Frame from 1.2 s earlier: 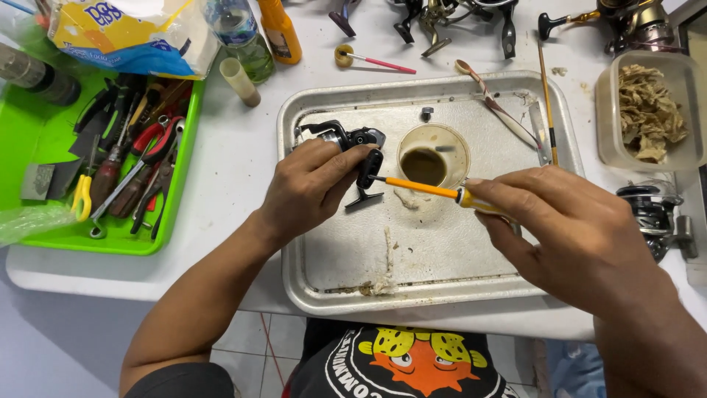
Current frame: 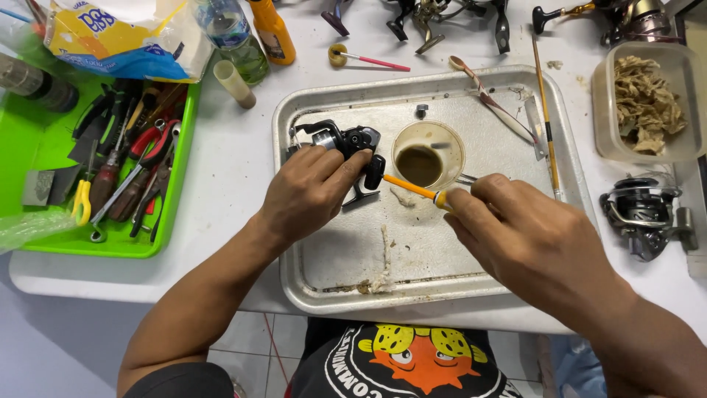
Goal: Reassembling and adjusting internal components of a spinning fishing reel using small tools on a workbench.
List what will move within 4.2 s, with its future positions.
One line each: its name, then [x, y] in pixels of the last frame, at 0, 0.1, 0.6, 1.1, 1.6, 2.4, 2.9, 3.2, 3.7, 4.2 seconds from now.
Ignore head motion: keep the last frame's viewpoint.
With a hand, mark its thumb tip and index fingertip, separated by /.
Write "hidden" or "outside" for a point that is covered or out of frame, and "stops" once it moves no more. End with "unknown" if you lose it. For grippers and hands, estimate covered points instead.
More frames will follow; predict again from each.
orange and yellow screwdriver: [435, 196] [434, 194] [430, 188] [428, 184] [427, 184] [428, 186] [426, 197] stops
left hand: [357, 163]/[367, 151] [355, 161]/[364, 151] [344, 154]/[354, 147] [346, 154]/[353, 148] [345, 153]/[351, 147] [348, 156]/[353, 151] [349, 156]/[355, 151] [347, 158]/[354, 153] [352, 162]/[358, 157] [353, 163]/[358, 158]
right hand: [451, 214]/[447, 190] [449, 205]/[452, 195] [434, 200]/[452, 195] [425, 204]/[443, 173] [433, 195]/[455, 191] [429, 202]/[436, 183] [422, 213]/[437, 207] [427, 207]/[424, 199] [430, 207]/[419, 191] [425, 207]/[413, 196]

